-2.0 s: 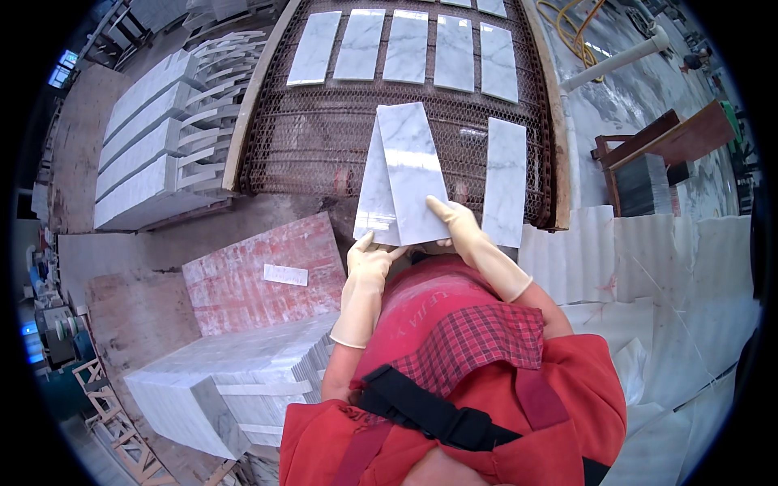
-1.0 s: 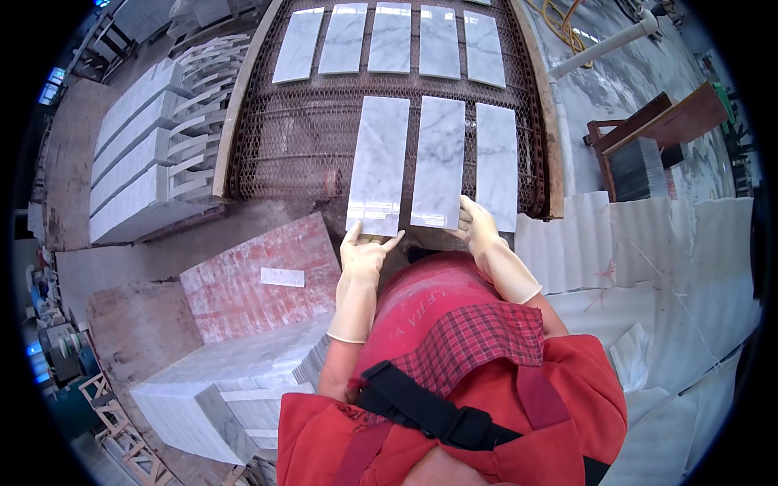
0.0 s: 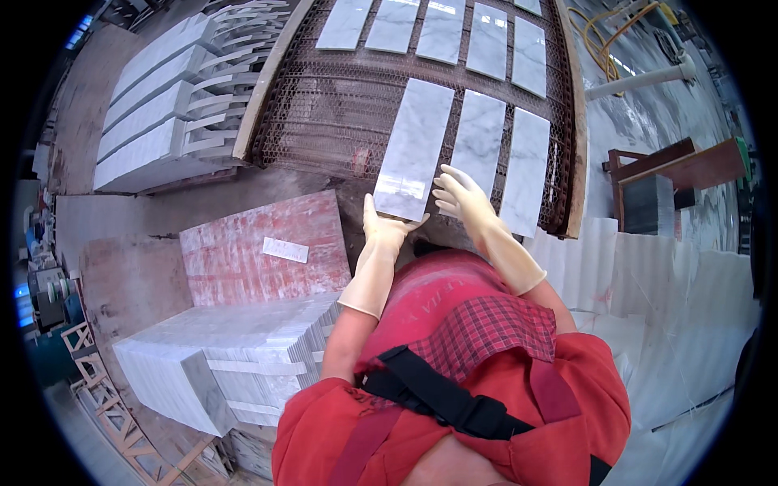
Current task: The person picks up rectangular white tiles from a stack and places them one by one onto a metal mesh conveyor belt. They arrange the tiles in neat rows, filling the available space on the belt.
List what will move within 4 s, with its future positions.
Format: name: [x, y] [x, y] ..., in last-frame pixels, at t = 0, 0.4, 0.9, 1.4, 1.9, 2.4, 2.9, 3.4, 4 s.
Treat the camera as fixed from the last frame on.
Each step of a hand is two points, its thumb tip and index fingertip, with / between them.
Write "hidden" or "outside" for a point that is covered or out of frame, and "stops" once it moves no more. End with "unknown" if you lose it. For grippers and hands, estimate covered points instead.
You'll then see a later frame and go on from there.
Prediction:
white marble tile: [413, 149] [414, 146] [421, 148] [424, 140] [326, 121] [305, 120] [313, 116] stops
white marble tile: hidden [380, 171] [390, 175] [403, 175] [430, 136] stops
white marble tile: hidden hidden [368, 167] [369, 165] [353, 171] stops
left hand: [367, 194]/[394, 183] [363, 192]/[387, 181] [370, 198]/[386, 189] [383, 195]/[396, 184] [389, 209]/[396, 199] [323, 220]/[331, 216] [333, 160]/[300, 142] [329, 162]/[303, 139] [326, 163]/[304, 139]
right hand: [448, 176]/[446, 171] [428, 166]/[422, 167] [431, 164]/[430, 172] [435, 155]/[436, 162] [335, 127]/[337, 134] [328, 137]/[322, 140] [453, 151]/[438, 147] [475, 177]/[460, 170] [462, 178]/[447, 173]

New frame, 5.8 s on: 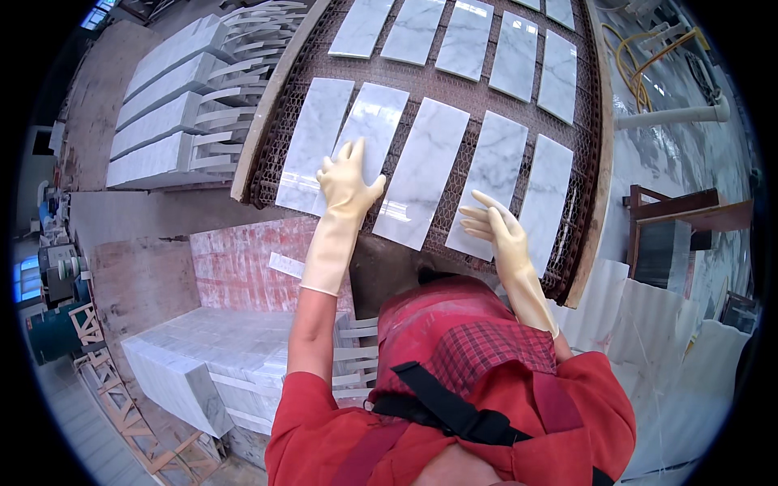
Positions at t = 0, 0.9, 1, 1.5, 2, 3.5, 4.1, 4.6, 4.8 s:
white marble tile: [421, 173] [421, 173] [420, 164] [429, 157] [431, 150] [432, 135] stops
left hand: [383, 175]/[356, 137] [418, 207]/[406, 173] [434, 228]/[426, 194] [440, 198]/[420, 166] [442, 188]/[410, 153] [447, 202]/[432, 174] [333, 344]/[331, 346] [248, 403]/[234, 407] [234, 406]/[219, 415]
right hand: [494, 206]/[476, 194] [468, 198]/[450, 190] [469, 196]/[452, 187] [496, 201]/[480, 189] [491, 204]/[474, 192] [490, 198]/[473, 187] [325, 241]/[317, 236] [261, 332]/[260, 326] [250, 370]/[247, 362]

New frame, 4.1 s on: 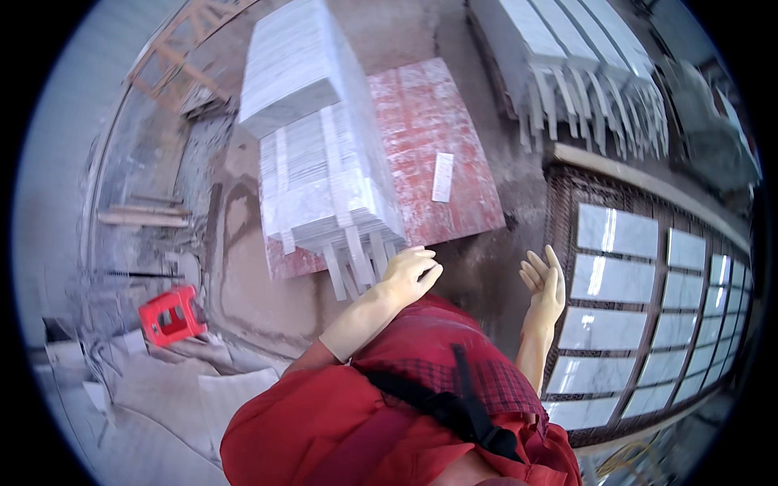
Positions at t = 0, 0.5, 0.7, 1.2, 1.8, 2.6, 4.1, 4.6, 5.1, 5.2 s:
white marble tile with diagonal veins: hidden [289, 108] [289, 108] [289, 108] [292, 106] [315, 107] [303, 100] [305, 100] [305, 111] [302, 123]
small stack of white marble tiles: hidden hidden hidden [291, 97] [293, 99] [309, 98] [298, 85] [300, 86] [304, 95] [302, 102]
left hand: [437, 269]/[432, 265] [323, 167]/[310, 147] [303, 144]/[284, 124] [288, 115]/[276, 88] [292, 116]/[276, 91] [288, 115]/[285, 98] [280, 110]/[276, 93] [284, 111]/[279, 94] [283, 126]/[279, 110] [288, 137]/[286, 121]
right hand: [557, 266]/[549, 249] [457, 200]/[450, 191] [389, 177]/[389, 168] [320, 176]/[319, 153] [321, 178]/[321, 155] [323, 168]/[327, 156] stops

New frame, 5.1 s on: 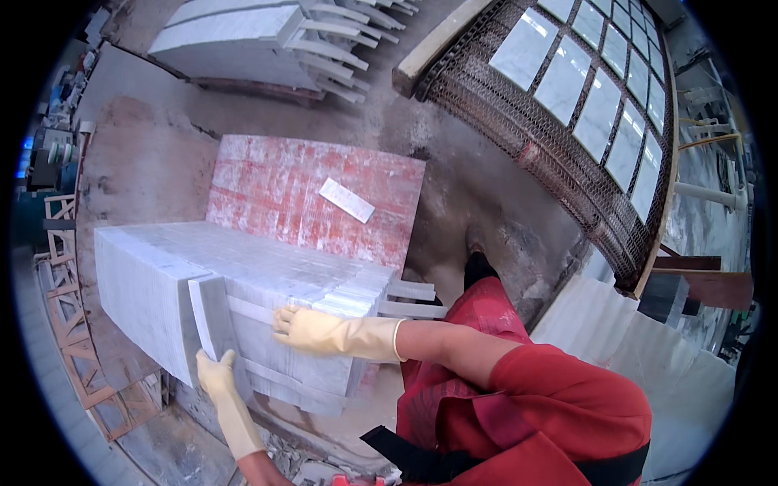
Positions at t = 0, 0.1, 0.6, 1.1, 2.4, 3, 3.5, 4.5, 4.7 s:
white marble tile with diagonal veins: [221, 328] [235, 342] [381, 301] [540, 222] [532, 207] [531, 205] stops
small stack of white marble tiles: [202, 318] [210, 329] [374, 300] [546, 221] [535, 208] [534, 206] stops
left hand: [228, 356]/[208, 350] [245, 362]/[224, 353] [396, 322]/[371, 301] [546, 235]/[530, 224] [482, 246]/[509, 242] [480, 240]/[504, 234] [482, 237]/[502, 232] [486, 233]/[504, 229] [485, 232]/[504, 229]
right hand: [293, 340]/[283, 333] [293, 342]/[284, 335] [413, 286]/[380, 292] [562, 226]/[538, 224] [552, 201]/[528, 199] [538, 239]/[521, 235] [534, 239]/[521, 235] [542, 236]/[528, 235] [542, 236]/[528, 234]

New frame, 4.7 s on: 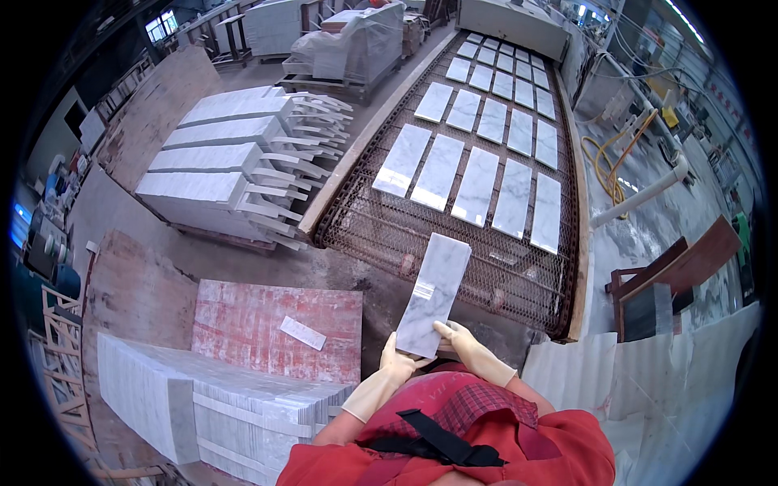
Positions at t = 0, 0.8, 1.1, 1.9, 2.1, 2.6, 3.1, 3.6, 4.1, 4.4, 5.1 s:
white marble tile with diagonal veins: [433, 295] [433, 291] [435, 287] [430, 284] [424, 280] [393, 263] [357, 247] [360, 246] [363, 243] stops
white marble tile: hidden hidden hidden hidden [442, 313] [438, 286] [437, 280] [439, 278] [441, 278] [442, 274] [440, 271]
small stack of white marble tiles: [433, 295] [433, 291] [436, 287] [437, 287] [441, 297] [438, 286] [437, 280] [439, 278] [441, 278] [442, 274] [440, 271]
left hand: [395, 333]/[413, 327] [393, 329]/[412, 329] [396, 324]/[403, 318] [406, 325]/[402, 317] [387, 312]/[391, 306] [334, 283]/[357, 275] [309, 273]/[327, 265] [315, 274]/[329, 268] [317, 277]/[333, 271] [323, 274]/[338, 265] [325, 278]/[339, 272]
right hand: [437, 321]/[431, 324] [447, 313]/[426, 315] [445, 310]/[425, 312] [443, 304]/[427, 307] [442, 303]/[428, 307] [442, 302]/[430, 306] [443, 298]/[430, 304] [443, 295]/[433, 301] [446, 292]/[434, 298] [447, 289]/[436, 295] [446, 288]/[438, 293]

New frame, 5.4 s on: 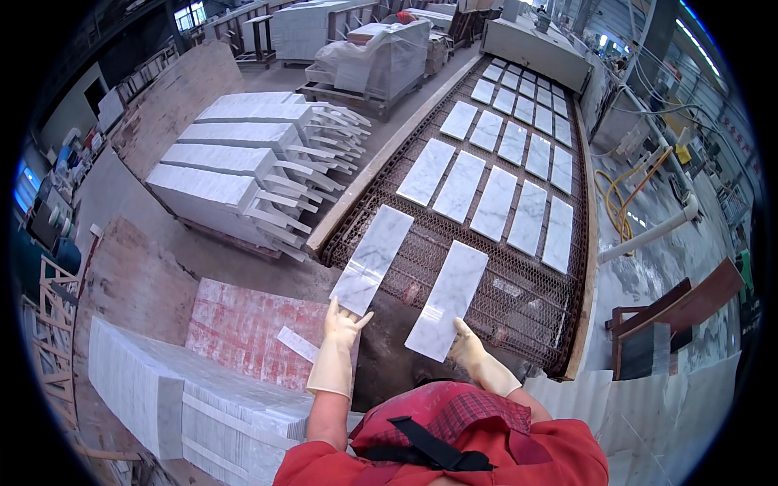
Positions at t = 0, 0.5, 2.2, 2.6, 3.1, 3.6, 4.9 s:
white marble tile: [446, 299] [446, 298] [438, 279] [420, 272] stops
small stack of white marble tiles: [446, 299] [446, 298] [455, 313] [452, 295] [460, 293] stops
left hand: [332, 297]/[346, 292] [334, 299]/[348, 295] [405, 297]/[407, 292] [383, 297]/[386, 291] [385, 299]/[389, 292] [381, 302]/[385, 296] [424, 326]/[444, 333]
right hand: [457, 318]/[441, 322] [461, 317]/[440, 316] [454, 320]/[445, 327] [455, 326]/[446, 333] [459, 329]/[455, 339] stops

